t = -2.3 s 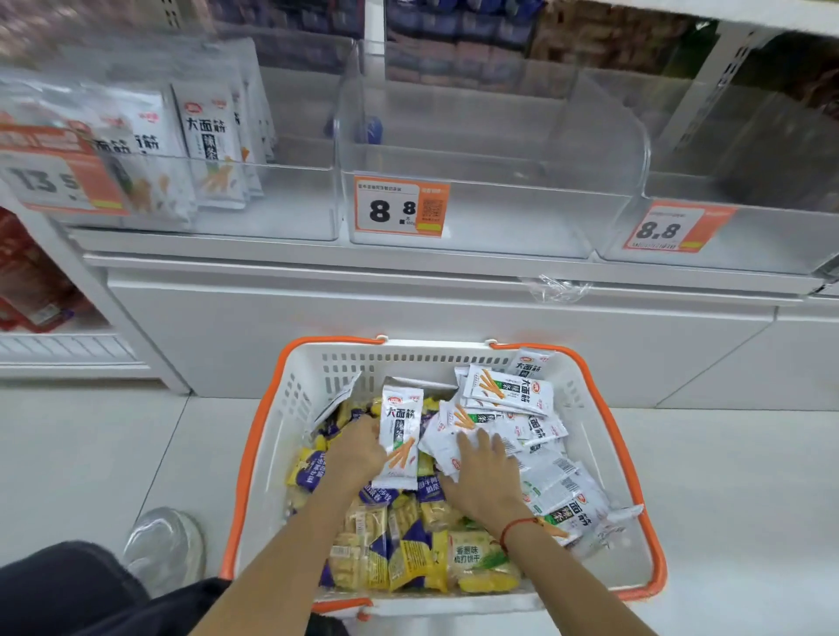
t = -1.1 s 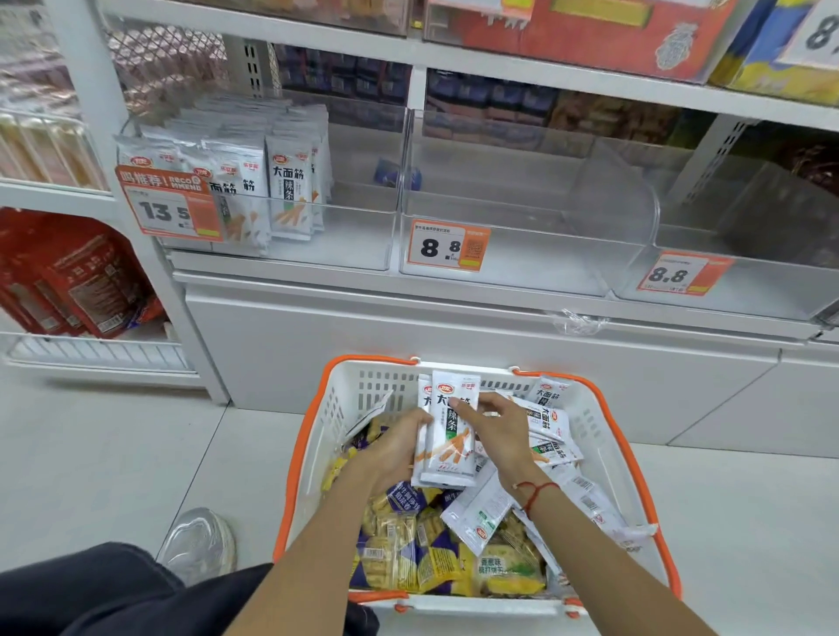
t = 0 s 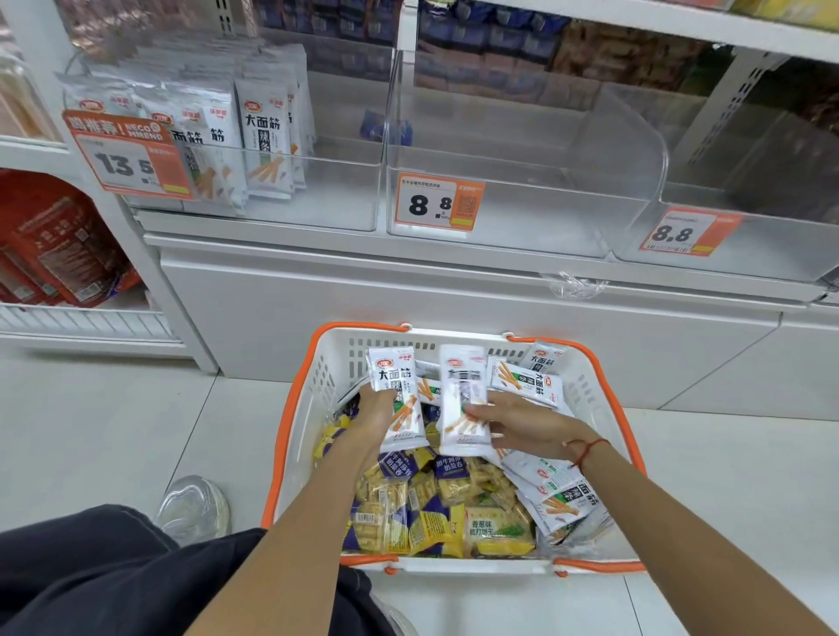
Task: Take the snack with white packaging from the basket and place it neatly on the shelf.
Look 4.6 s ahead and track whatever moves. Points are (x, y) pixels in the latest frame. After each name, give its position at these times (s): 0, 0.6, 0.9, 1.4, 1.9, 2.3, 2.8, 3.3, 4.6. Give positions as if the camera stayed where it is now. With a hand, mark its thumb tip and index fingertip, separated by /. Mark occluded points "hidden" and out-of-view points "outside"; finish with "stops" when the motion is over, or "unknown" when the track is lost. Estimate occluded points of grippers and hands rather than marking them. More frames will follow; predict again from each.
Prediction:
stack of white snack packets: (397, 399) (403, 394) (403, 398) (400, 401) (411, 388) (427, 361) (310, 238) (247, 66) (262, 154)
left hand: (391, 390)/(383, 381) (405, 385)/(408, 386) (393, 391)/(407, 393) (402, 396)/(396, 394) (408, 386)/(419, 387) (403, 358)/(432, 361) (298, 228)/(323, 234) (249, 91)/(231, 38) (237, 132)/(244, 70)
right hand: (461, 411)/(452, 414) (414, 389)/(417, 391) (465, 424)/(471, 413) (484, 358)/(482, 381) (435, 369)/(430, 368) (429, 343)/(418, 355) (310, 226)/(296, 223) (257, 77)/(265, 44) (268, 168)/(275, 173)

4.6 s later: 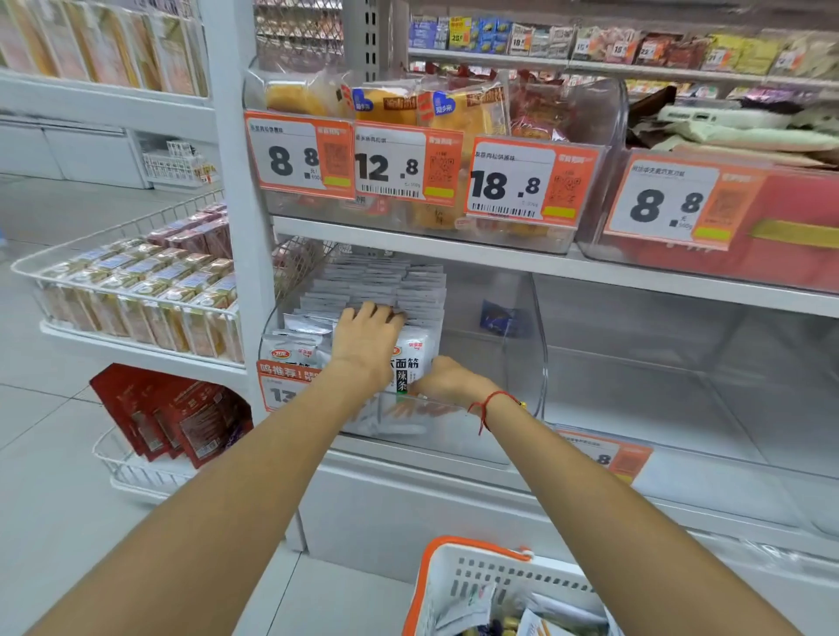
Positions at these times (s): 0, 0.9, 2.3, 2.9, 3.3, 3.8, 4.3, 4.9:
stack of white snack packets: (406, 378) (413, 399) stops
left hand: (389, 361)/(402, 307) (541, 604)/(542, 584) outside outside outside outside outside outside/(553, 621)
right hand: (410, 390)/(412, 388) (598, 624)/outside outside outside outside outside outside outside

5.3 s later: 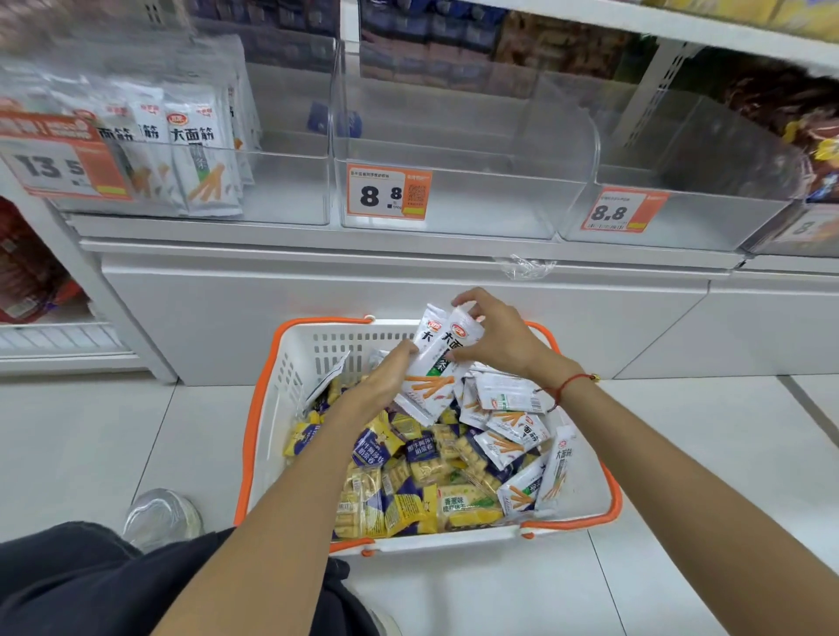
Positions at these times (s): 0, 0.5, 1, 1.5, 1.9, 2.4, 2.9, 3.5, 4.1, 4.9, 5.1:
stack of white snack packets: (433, 365) (348, 262) (183, 61) (191, 127) (193, 146) (191, 156) (190, 156) (180, 144) stops
left hand: (413, 348)/(419, 350) (337, 268)/(366, 271) (177, 77)/(179, 50) (163, 123)/(155, 101) (171, 105)/(159, 53) (176, 119)/(176, 71) (139, 89)/(163, 81) (246, 126)/(256, 131) (443, 354)/(447, 357) (457, 402)/(458, 436) (433, 409)/(429, 422)
right hand: (446, 356)/(451, 306) (345, 242)/(365, 227) (202, 89)/(204, 54) (198, 128)/(203, 131) (210, 132)/(219, 142) (187, 144)/(201, 144) (186, 117)/(206, 137) (300, 155)/(290, 151) (481, 385)/(481, 393) (460, 414)/(456, 408) (441, 440)/(432, 418)

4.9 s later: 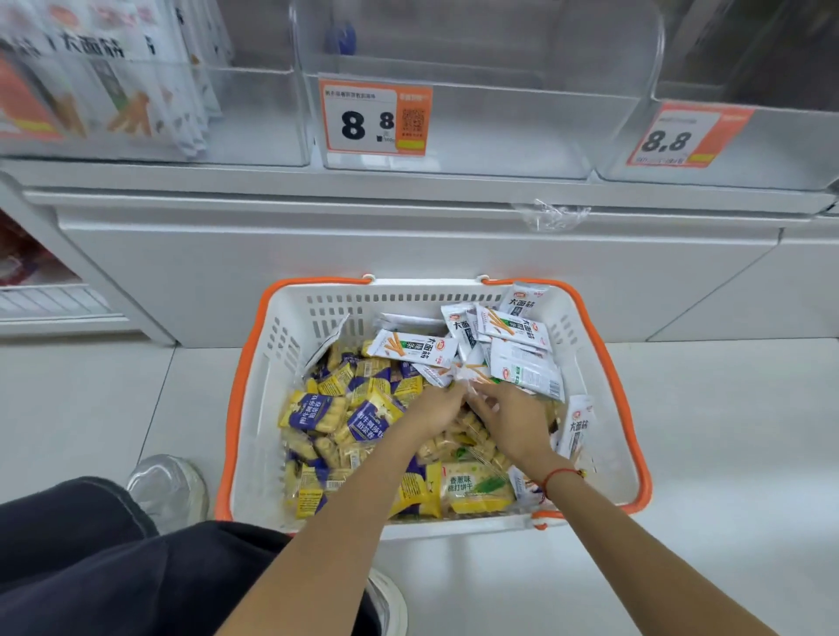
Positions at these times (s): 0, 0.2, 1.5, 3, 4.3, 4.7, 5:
stack of white snack packets: (465, 380) (451, 387) (415, 360) (428, 416) (363, 368) (411, 377) (414, 369)
left hand: (465, 375)/(465, 411) (438, 381)/(434, 394) (400, 366)/(401, 350) (427, 384)/(440, 394) (361, 360)/(364, 361) (401, 351)/(423, 373) (408, 359)/(425, 368)
right hand: (468, 388)/(465, 380) (445, 417)/(436, 392) (440, 308)/(449, 314) (437, 392)/(422, 361) (457, 344)/(436, 339) (445, 358)/(412, 360) (502, 326)/(474, 304)

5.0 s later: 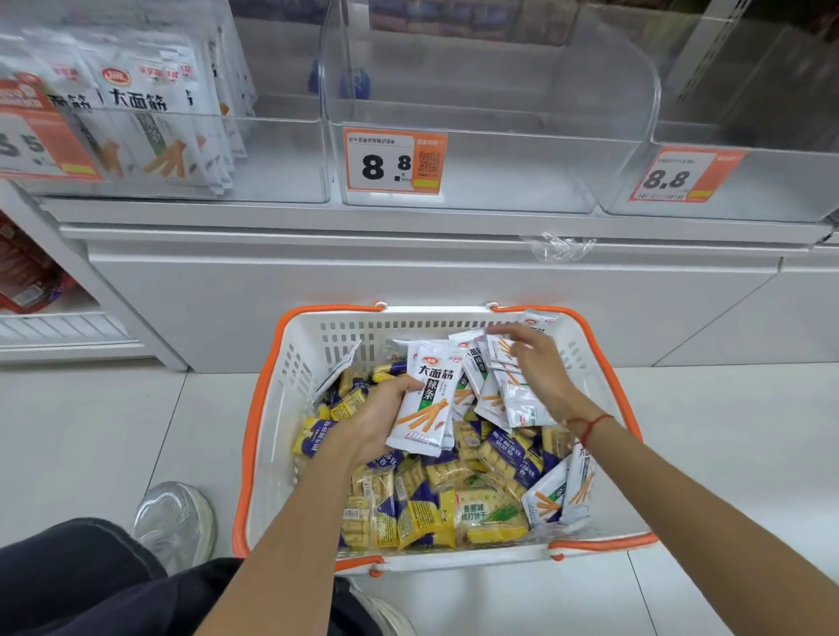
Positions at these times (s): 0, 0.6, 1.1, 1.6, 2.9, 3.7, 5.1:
stack of white snack packets: (427, 397) (412, 377) (411, 370) (361, 278) (275, 38) (266, 51) (266, 65)
left hand: (422, 387)/(438, 396) (407, 349)/(407, 366) (396, 357)/(402, 362) (348, 254)/(359, 256) (253, 37)/(244, 16) (247, 15)/outside (240, 88)/(257, 90)
right hand: (513, 354)/(486, 333) (521, 376)/(513, 380) (440, 330)/(439, 335) (368, 229)/(384, 245) (251, 23)/(277, 21) (271, 89)/(271, 71) (310, 175)/(315, 175)

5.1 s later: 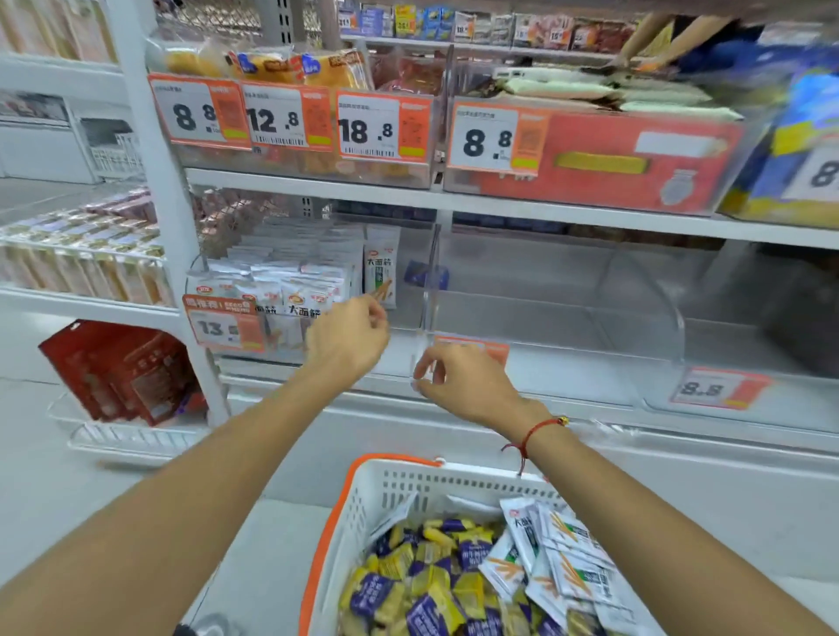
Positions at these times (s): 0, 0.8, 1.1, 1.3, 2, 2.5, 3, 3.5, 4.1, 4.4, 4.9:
stack of white snack packets: (503, 564) (503, 564) (503, 564) (503, 564) (467, 551) (454, 553) (483, 555) (481, 572) (472, 546) (473, 544) (448, 537)
white snack packet: hidden hidden hidden hidden hidden hidden hidden hidden (536, 560) (575, 550) (515, 611)
left hand: (376, 317)/(384, 315) (469, 573)/(472, 555) (503, 566)/(490, 546) (505, 568)/(494, 564) (469, 581)/(471, 556) (464, 555)/(473, 557) (480, 546)/(494, 554) (456, 542)/(489, 555) (458, 538)/(476, 545) (471, 526)/(479, 538) (442, 522)/(433, 511)
right hand: (413, 378)/(415, 375) (540, 578)/(563, 560) (517, 562)/(534, 533) (527, 562)/(536, 545) (508, 524)/(522, 560) (482, 584)/(461, 559) (569, 573)/(552, 544) (510, 581)/(492, 575) (565, 525)/(551, 509) (532, 580)/(548, 563) (528, 594)/(510, 583)

